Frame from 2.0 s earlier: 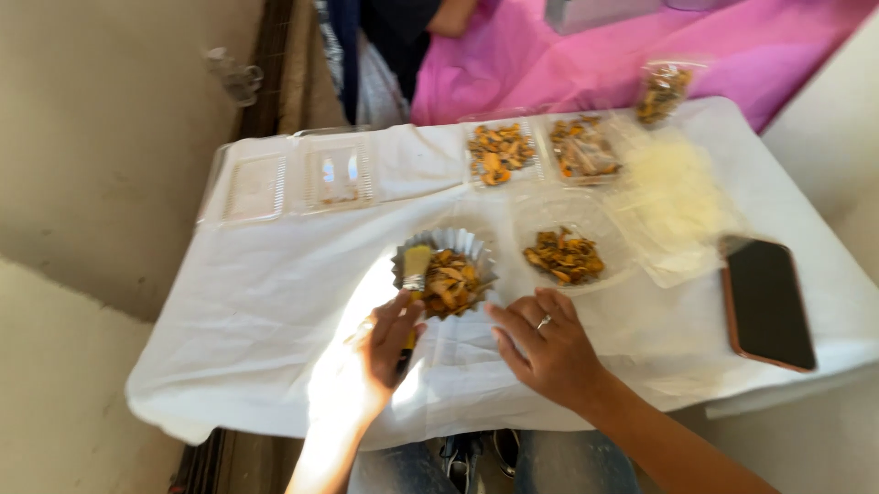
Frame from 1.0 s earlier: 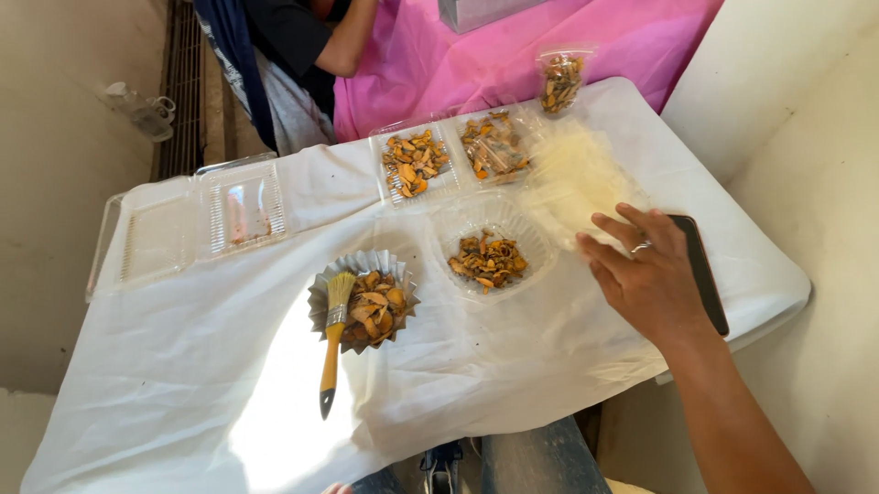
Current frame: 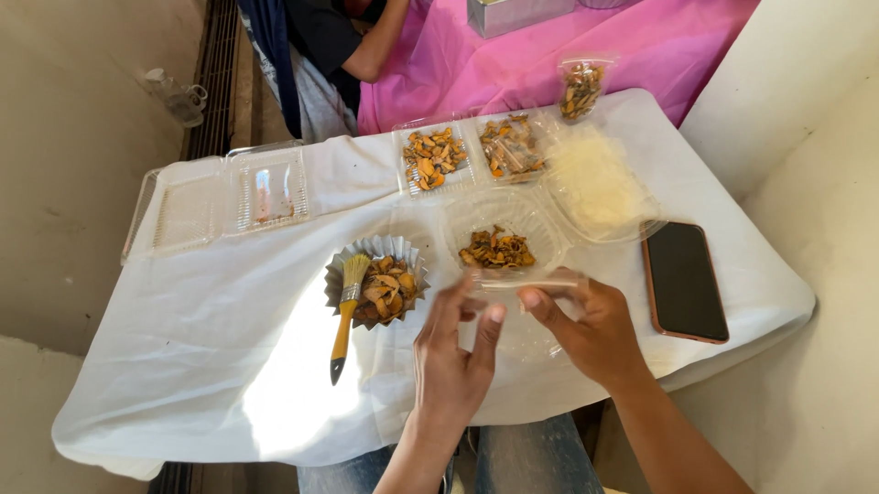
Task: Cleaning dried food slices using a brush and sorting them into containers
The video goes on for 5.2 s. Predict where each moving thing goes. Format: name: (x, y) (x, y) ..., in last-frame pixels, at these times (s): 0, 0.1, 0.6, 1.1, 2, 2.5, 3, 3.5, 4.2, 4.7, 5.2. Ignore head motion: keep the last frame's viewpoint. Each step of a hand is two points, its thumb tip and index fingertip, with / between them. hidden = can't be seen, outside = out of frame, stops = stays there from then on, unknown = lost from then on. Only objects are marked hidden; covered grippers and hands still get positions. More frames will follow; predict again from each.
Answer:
small clear zip bag: (529, 313) (533, 330) (530, 367) (547, 407) (585, 300) (589, 272) (569, 233) (534, 206) (509, 209) (515, 212) (520, 211)
bunch of dried orange slices: hidden hidden hidden hidden hidden hidden (495, 232) (513, 166) (496, 171) (513, 227) (518, 226)
left hand: (500, 315)/(473, 280) (505, 327)/(474, 282) (516, 360)/(521, 355) (540, 436)/(532, 431) (485, 267)/(484, 265) (497, 280)/(506, 252) (491, 247)/(491, 239) (505, 187)/(503, 174) (501, 181)/(497, 168) (497, 154)/(501, 154) (514, 164)/(521, 149)
right hand: (529, 298)/(520, 295) (529, 313)/(535, 321) (527, 356)/(534, 349) (556, 464)/(505, 347) (543, 335)/(597, 249) (543, 310)/(604, 220) (531, 270)/(578, 185) (492, 236)/(544, 153) (471, 236)/(521, 160) (472, 237)/(526, 163) (475, 235)/(533, 164)

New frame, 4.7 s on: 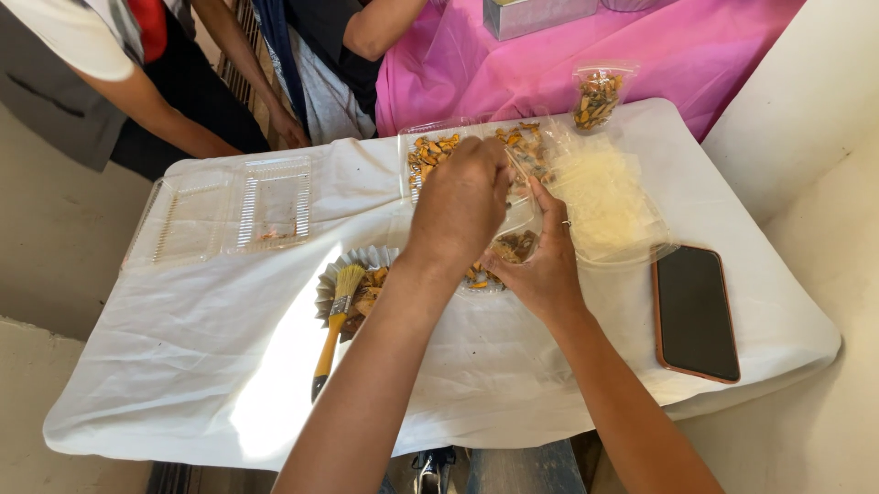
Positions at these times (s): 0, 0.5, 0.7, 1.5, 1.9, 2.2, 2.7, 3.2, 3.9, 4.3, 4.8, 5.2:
small clear zip bag: (516, 233) (522, 233) (521, 235) (547, 269) (546, 269) (546, 269) (530, 261) (530, 261) (535, 255) (525, 255) (533, 262) (542, 263)
bunch of dried orange slices: (515, 247) (521, 246) (519, 249) (546, 265) (545, 266) (545, 266) (530, 261) hidden hidden hidden hidden hidden
bunch of dried orange slices: hidden hidden hidden hidden hidden (512, 276) (492, 213) (513, 223) (531, 247) (524, 255) hidden hidden
left hand: (500, 171)/(505, 171) (517, 184)/(526, 168) (512, 187)/(519, 169) (520, 307)/(509, 258) (508, 297)/(512, 273) (502, 286)/(509, 277) (501, 210)/(506, 202) (525, 230)/(529, 217) (524, 229)/(535, 220) (507, 226)/(520, 212) (524, 255)/(516, 246) (539, 231)/(527, 232)
right hand: (471, 256)/(533, 179) (474, 254)/(540, 181) (482, 256)/(544, 181) (503, 303)/(567, 216) (508, 297)/(563, 222) (504, 298)/(562, 218) (492, 294)/(549, 210) (491, 284)/(551, 204) (495, 278)/(553, 202) (490, 282)/(557, 199) (491, 292)/(544, 217) (500, 290)/(572, 207)

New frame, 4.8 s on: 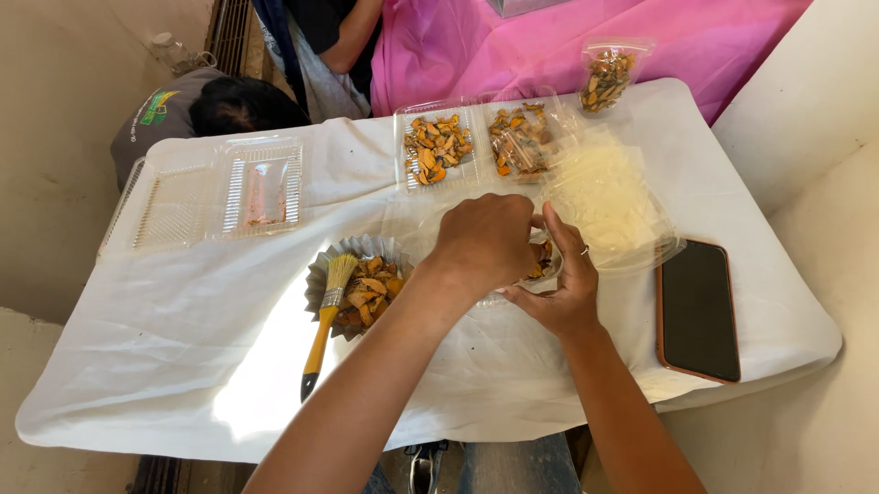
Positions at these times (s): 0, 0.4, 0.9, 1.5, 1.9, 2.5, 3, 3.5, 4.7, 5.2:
small clear zip bag: (541, 255) (552, 257) (605, 245) (621, 319) (616, 330) (605, 295) (596, 249) (589, 250) (554, 246) (532, 241)
bunch of dried orange slices: hidden hidden hidden hidden hidden hidden hidden (519, 283) (524, 195) (521, 209)
left hand: (532, 248)/(523, 237) (552, 224)/(537, 223) (499, 254)/(508, 235) (586, 333)/(597, 325) (586, 357)/(587, 344) (579, 321)/(604, 282) (495, 295)/(515, 259) (491, 289)/(520, 267) (496, 215)/(510, 205) (486, 215)/(503, 216)
right hand: (495, 285)/(554, 207) (504, 284)/(585, 197) (540, 285)/(644, 201) (563, 329)/(670, 279) (561, 347)/(635, 281) (550, 312)/(623, 248) (524, 266)/(630, 191) (522, 269)/(622, 192) (504, 268)/(587, 186) (493, 267)/(559, 183)

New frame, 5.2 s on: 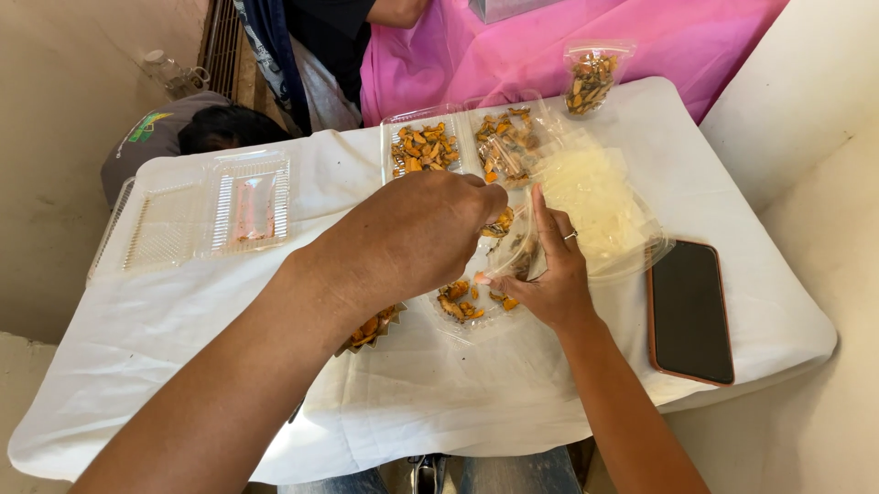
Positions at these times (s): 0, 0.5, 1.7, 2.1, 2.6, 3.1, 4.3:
small clear zip bag: (516, 250) (527, 265) (512, 244) (528, 252) (530, 249) (525, 259) (578, 241)
left hand: (463, 228)/(481, 228) (472, 240)/(495, 241) (493, 182)/(498, 186) (521, 197)/(528, 197) (511, 224)/(509, 216) (522, 223)/(512, 230) (470, 298)/(486, 276)
right hand: (479, 277)/(540, 191) (480, 282)/(531, 196) (473, 282)/(533, 194) (485, 271)/(552, 193) (482, 274)/(553, 192) (480, 295)/(554, 196) (525, 257)/(610, 191)

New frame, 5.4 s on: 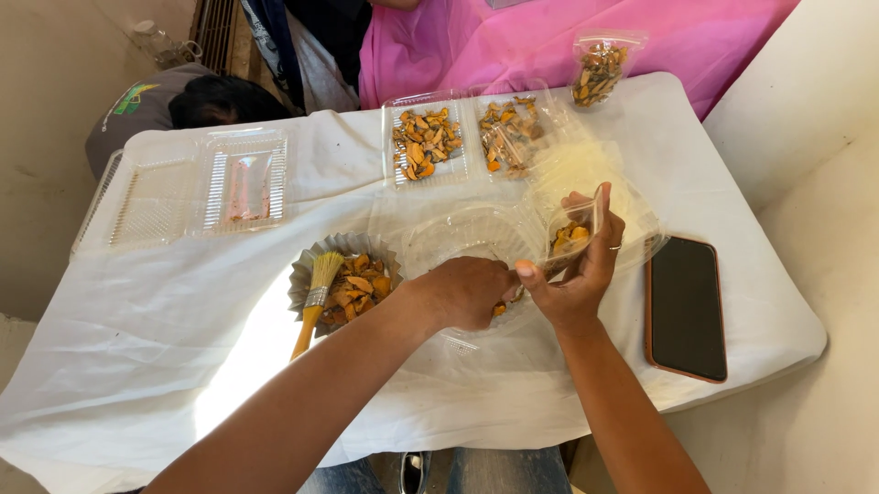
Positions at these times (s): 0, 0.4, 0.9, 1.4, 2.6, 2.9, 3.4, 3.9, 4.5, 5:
left hand: (483, 313)/(501, 301) (482, 275)/(496, 276) (522, 214)/(540, 204) (538, 240)/(553, 218) (489, 291)/(495, 263) (453, 289)/(457, 288) (452, 285)/(460, 269) (480, 310)/(498, 284) (484, 293)/(491, 284) (497, 301)/(501, 290)
right hand: (513, 263)/(609, 189) (508, 269)/(602, 200) (510, 256)/(593, 205) (516, 244)/(590, 203) (511, 255)/(610, 200) stops

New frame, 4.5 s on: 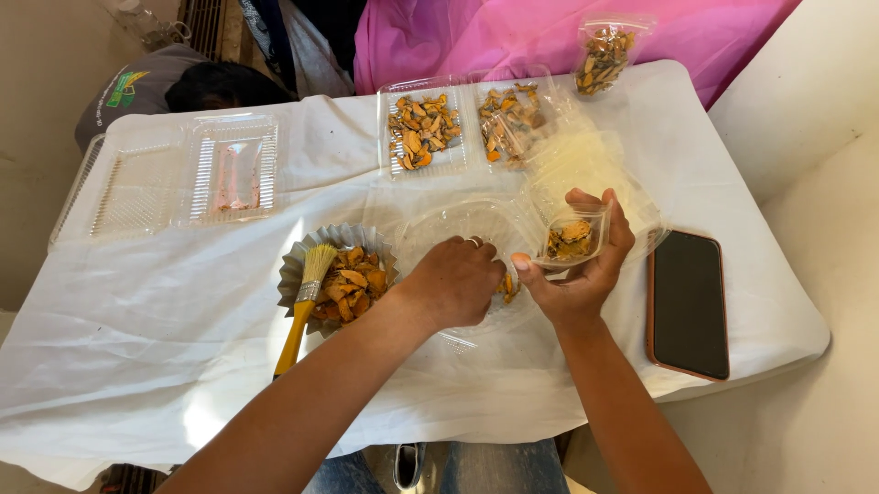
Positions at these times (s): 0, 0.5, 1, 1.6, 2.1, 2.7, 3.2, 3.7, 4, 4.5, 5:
left hand: (480, 287)/(487, 278) (493, 295)/(497, 283) (500, 282)/(493, 272) (495, 287)/(493, 285) (483, 232)/(490, 235) (547, 207)/(526, 218) (487, 300)/(489, 283) (494, 292)/(495, 288) (500, 296)/(495, 293) (519, 227)/(520, 224) (564, 233)/(565, 227)

